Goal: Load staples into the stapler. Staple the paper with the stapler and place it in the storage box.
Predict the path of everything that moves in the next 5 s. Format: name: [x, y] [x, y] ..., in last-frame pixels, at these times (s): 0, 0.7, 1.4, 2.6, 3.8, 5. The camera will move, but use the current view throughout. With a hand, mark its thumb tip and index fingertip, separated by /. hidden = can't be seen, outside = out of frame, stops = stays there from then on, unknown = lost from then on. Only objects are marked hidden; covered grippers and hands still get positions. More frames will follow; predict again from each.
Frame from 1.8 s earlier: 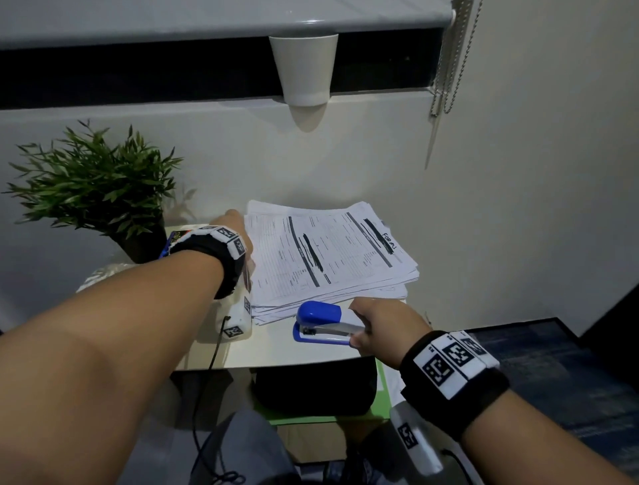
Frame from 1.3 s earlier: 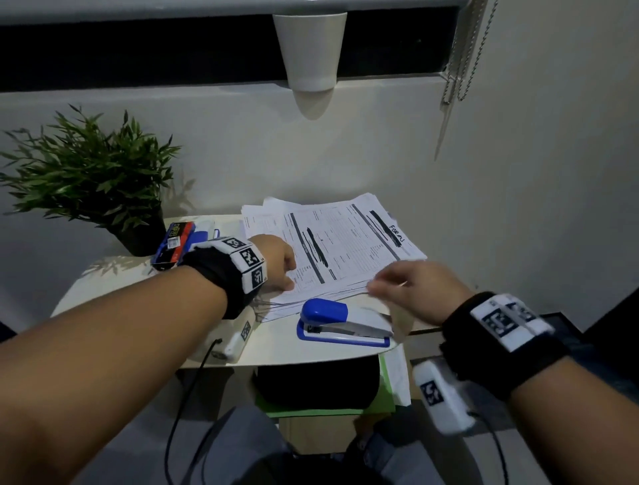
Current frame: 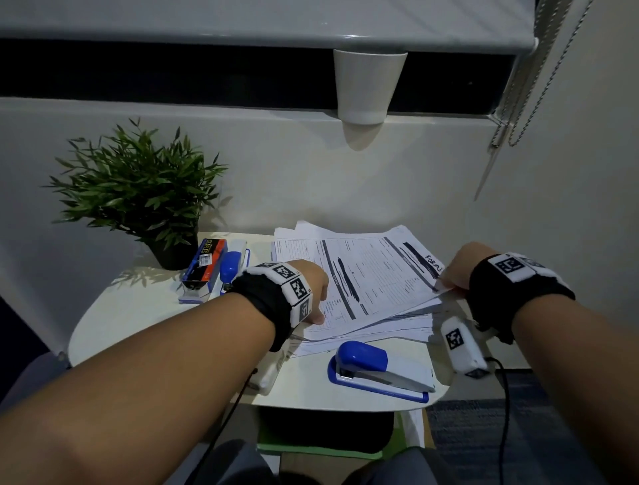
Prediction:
large blue and white stapler: [379, 372] [379, 372] [419, 325] [475, 153] [473, 209] [440, 285]
form sheets with black marker lines: [361, 278] [407, 174] [325, 205] [340, 381] [367, 417] [358, 425]
left hand: [324, 319]/[320, 298] [303, 222]/[305, 217] [228, 223]/[245, 219] [318, 223]/[323, 220] [361, 263]/[372, 270] [304, 295]/[305, 298]
right hand: [428, 297]/[445, 292] [485, 231]/[488, 227] [405, 336]/[413, 316] [469, 147]/[529, 102] [510, 137]/[477, 161] [409, 253]/[426, 255]

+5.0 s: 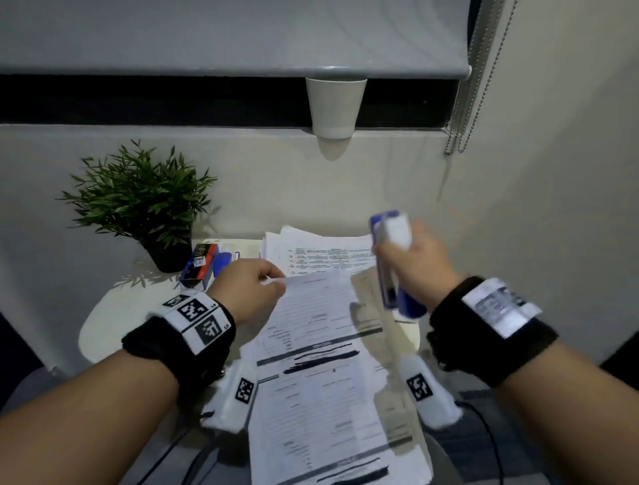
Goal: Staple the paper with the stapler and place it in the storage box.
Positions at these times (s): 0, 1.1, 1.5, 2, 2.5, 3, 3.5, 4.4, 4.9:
large blue and white stapler: [393, 262] [350, 309] [338, 303] [316, 360] [318, 370] [324, 371] [307, 385] [295, 243] [302, 268]
form sheets with black marker lines: [329, 375] [312, 399] [307, 391] [280, 389] [283, 418] [284, 421] [276, 430] [285, 404] [284, 409]
left hand: [285, 282]/[286, 283] [272, 319]/[283, 298] [244, 323]/[241, 312] [212, 306]/[215, 305] [222, 355]/[253, 339] [211, 357]/[249, 341] [201, 401]/[251, 372] [239, 307]/[233, 324] [255, 312]/[241, 337]
right hand: [368, 238]/[381, 239] [319, 316]/[353, 312] [331, 306]/[344, 298] [324, 371]/[318, 348] [323, 376]/[321, 354] [322, 383]/[318, 350] [342, 396]/[316, 372] [265, 222]/[292, 208] [292, 227]/[301, 248]

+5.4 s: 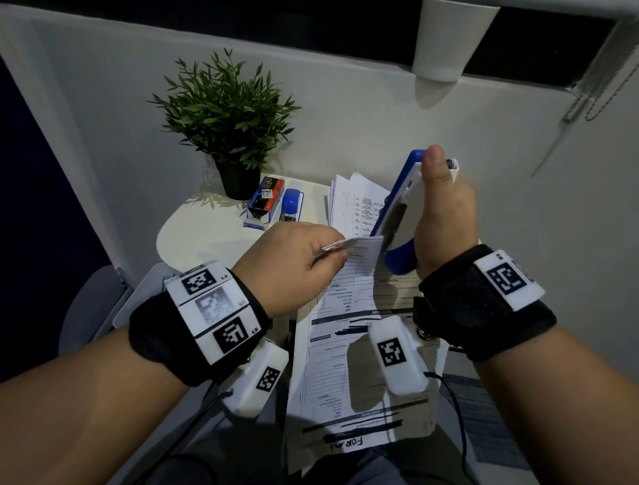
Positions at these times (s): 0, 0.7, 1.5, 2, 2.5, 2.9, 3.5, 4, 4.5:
large blue and white stapler: [407, 208] [392, 214] [363, 328] [366, 319] [379, 334] [376, 336] [443, 216] [381, 218] [389, 222]
form sheets with black marker lines: [354, 345] [334, 369] [337, 330] [330, 361] [338, 366] [337, 364] [352, 350] [348, 353] [347, 358]
left hand: [345, 248]/[327, 268] [393, 274]/[364, 263] [314, 241]/[318, 225] [282, 300]/[325, 299] [281, 302]/[329, 279] [289, 295]/[313, 300] [306, 257]/[308, 247] [346, 258]/[338, 266] [366, 268]/[360, 264]
right hand: [431, 149]/[411, 185] [418, 143]/[406, 194] [372, 341]/[358, 300] [366, 341]/[367, 308] [371, 358]/[361, 311] [368, 356]/[360, 313] [409, 181]/[411, 201] [388, 162]/[387, 183] [410, 154]/[407, 197]

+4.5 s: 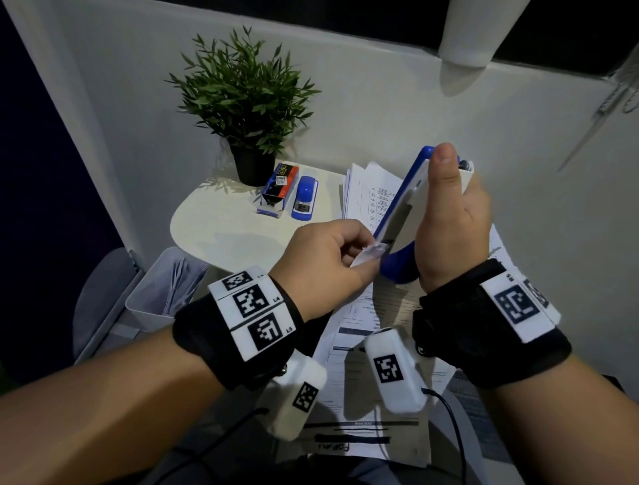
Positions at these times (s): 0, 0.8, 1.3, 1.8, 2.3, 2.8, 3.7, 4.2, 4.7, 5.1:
large blue and white stapler: [413, 212] [406, 215] [422, 200] [379, 256] [382, 270] [384, 309] [325, 245] [320, 250] [320, 244] [320, 244]
form sheets with black marker lines: [361, 350] [345, 339] [349, 325] [355, 308] [342, 332] [343, 353] [196, 273] [78, 260] [11, 239] [104, 255]
left hand: [384, 259]/[379, 255] [411, 301]/[389, 253] [372, 258]/[384, 208] [305, 225]/[317, 199] [268, 270]/[289, 271] [270, 267]/[277, 278] [114, 151]/[115, 143] outside outside [35, 239]/[42, 239]
right hand: [442, 140]/[434, 186] [437, 144]/[419, 197] [465, 138]/[440, 171] [360, 266]/[379, 252] [365, 289]/[381, 268] [364, 318]/[384, 300] [293, 194]/[316, 222] [303, 221]/[331, 221] [177, 251]/[194, 224] [172, 251]/[189, 224]

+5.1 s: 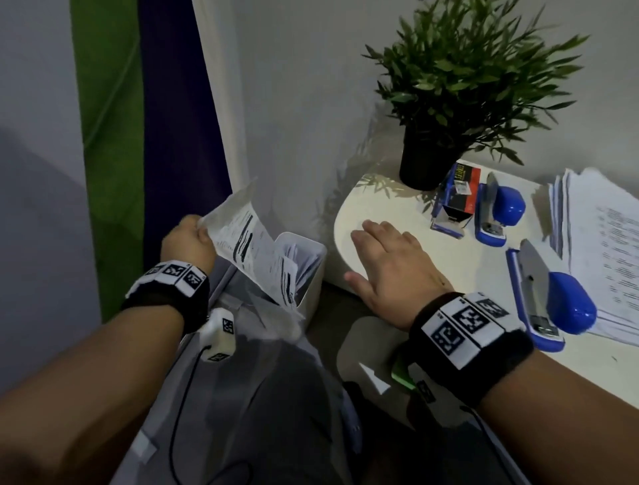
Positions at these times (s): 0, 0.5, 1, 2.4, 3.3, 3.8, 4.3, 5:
form sheets with black marker lines: [250, 248] [267, 228] [268, 247] [279, 255] [282, 256] hidden hidden hidden
sheets with printed table: [609, 245] [609, 245] [609, 245] [609, 245] [609, 245] [609, 245] [609, 245] [587, 265]
left hand: [197, 226]/[199, 226] [217, 214]/[223, 203] [226, 270]/[228, 266] [261, 268]/[263, 268] [274, 300]/[282, 266] [371, 244]/[403, 212] outside [554, 293]/[573, 297]
right hand: [347, 271]/[353, 233] [342, 265]/[349, 222] [344, 267]/[350, 224] [340, 270]/[349, 227] [341, 267]/[350, 223] [376, 263]/[372, 240] outside outside

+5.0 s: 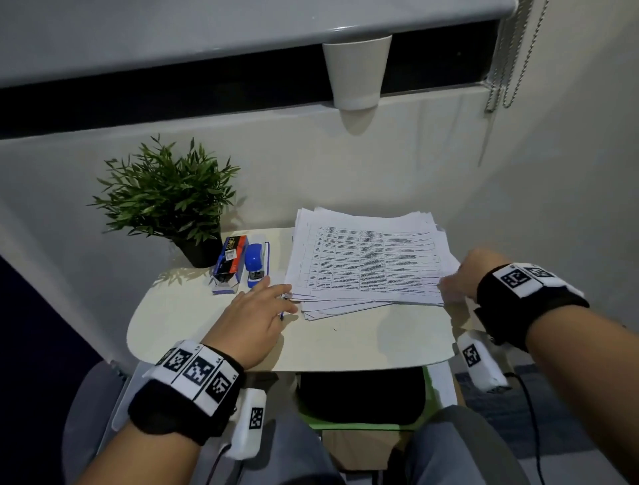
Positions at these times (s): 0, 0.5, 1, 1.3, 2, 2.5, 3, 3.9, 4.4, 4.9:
large blue and white stapler: [276, 314] [276, 314] [276, 314] [276, 314] [276, 314] [276, 314] [266, 319] [308, 182] [240, 145] [204, 187]
sheets with printed table: [372, 260] [371, 259] [371, 258] [370, 259] [381, 253] [320, 200] [131, 246] [187, 296] [270, 331] [254, 317]
left hand: [278, 306]/[301, 301] [278, 308]/[305, 303] [281, 311]/[307, 307] [282, 310]/[305, 310] [281, 308]/[306, 305] [206, 208]/[204, 200] outside/[2, 251] [32, 309]/[37, 297] [150, 334]/[158, 331] [150, 330]/[161, 306]
right hand: [444, 288]/[461, 285] [417, 292]/[447, 287] [404, 282]/[440, 283] [395, 273]/[430, 246] [437, 238]/[444, 231] [410, 191]/[399, 177] [260, 297]/[283, 314] [292, 171]/[298, 181] [198, 127]/[229, 123] [170, 135]/[181, 172]

